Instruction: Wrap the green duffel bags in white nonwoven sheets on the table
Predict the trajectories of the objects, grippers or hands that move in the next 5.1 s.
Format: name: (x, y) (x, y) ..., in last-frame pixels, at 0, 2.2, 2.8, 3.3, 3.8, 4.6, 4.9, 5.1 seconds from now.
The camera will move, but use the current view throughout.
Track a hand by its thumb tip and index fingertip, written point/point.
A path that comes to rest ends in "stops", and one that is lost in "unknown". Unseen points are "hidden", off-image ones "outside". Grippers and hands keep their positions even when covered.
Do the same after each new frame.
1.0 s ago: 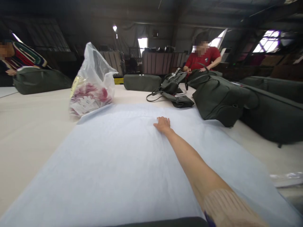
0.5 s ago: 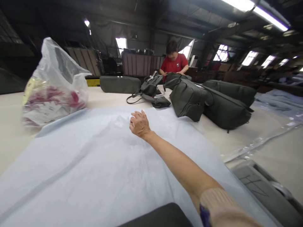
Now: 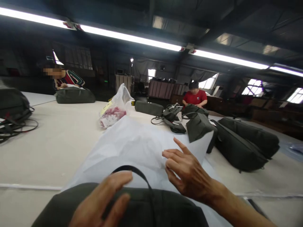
white nonwoven sheet: (140, 154) outside outside outside outside outside outside outside
right hand: (171, 168)/(168, 172) outside outside outside outside outside outside outside

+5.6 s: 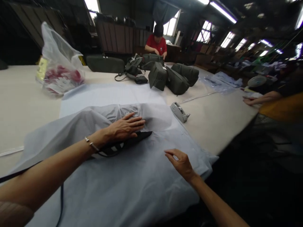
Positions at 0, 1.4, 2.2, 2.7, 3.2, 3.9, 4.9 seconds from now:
white nonwoven sheet: (102, 136) (115, 171) (103, 149) (103, 145) (105, 145) (109, 165) (83, 139)
right hand: (167, 155)/(165, 154) outside/(173, 226) (138, 104)/(141, 107) (126, 94)/(126, 100) (132, 97)/(131, 101) (133, 103)/(131, 104) (132, 101)/(132, 103)

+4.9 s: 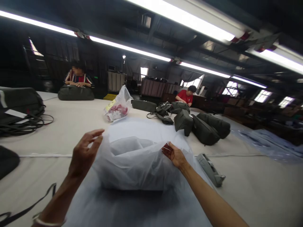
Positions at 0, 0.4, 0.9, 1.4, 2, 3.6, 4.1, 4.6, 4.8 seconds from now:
white nonwoven sheet: (137, 164) (143, 164) (148, 161) (155, 156) (159, 155) hidden (165, 155) (158, 154) (157, 154)
piece of clear tape: hidden hidden hidden hidden hidden hidden (224, 176) (219, 165) (182, 139)
left hand: (104, 136)/(105, 131) (150, 146)/(154, 139) (153, 140)/(151, 142) (154, 138)/(155, 138) (167, 151)/(168, 144) unknown
right hand: (169, 143)/(168, 145) (169, 141)/(166, 141) (166, 143)/(168, 136) (166, 140)/(168, 142) (166, 141)/(166, 143) (220, 171)/(220, 175) (226, 174)/(225, 178) (219, 162)/(220, 170) (183, 138)/(184, 140)

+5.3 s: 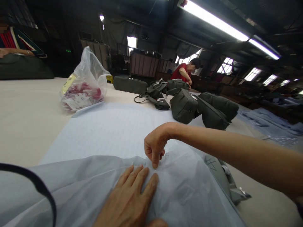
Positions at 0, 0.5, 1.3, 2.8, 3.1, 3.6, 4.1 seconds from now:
white nonwoven sheet: (137, 192) (136, 186) outside hidden outside outside outside
left hand: outside/(156, 179) (148, 204)/(155, 181) outside/(145, 200) unknown
right hand: (158, 178)/(158, 162) (155, 172)/(150, 163) (135, 161)/(129, 152) unknown

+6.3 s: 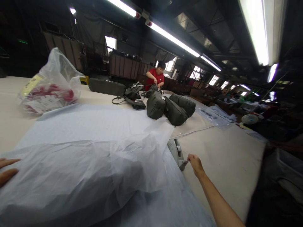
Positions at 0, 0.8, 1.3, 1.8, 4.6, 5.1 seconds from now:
white nonwoven sheet: hidden (86, 184) (39, 202) (28, 193) (259, 177) (246, 149)
piece of clear tape: (187, 160) (123, 164) outside (30, 170) hidden hidden

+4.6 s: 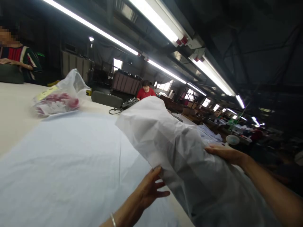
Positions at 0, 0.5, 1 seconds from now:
white nonwoven sheet: (189, 161) (204, 154) (195, 168)
left hand: (159, 167)/(163, 168) (190, 158)/(190, 161) (166, 175)/(163, 162)

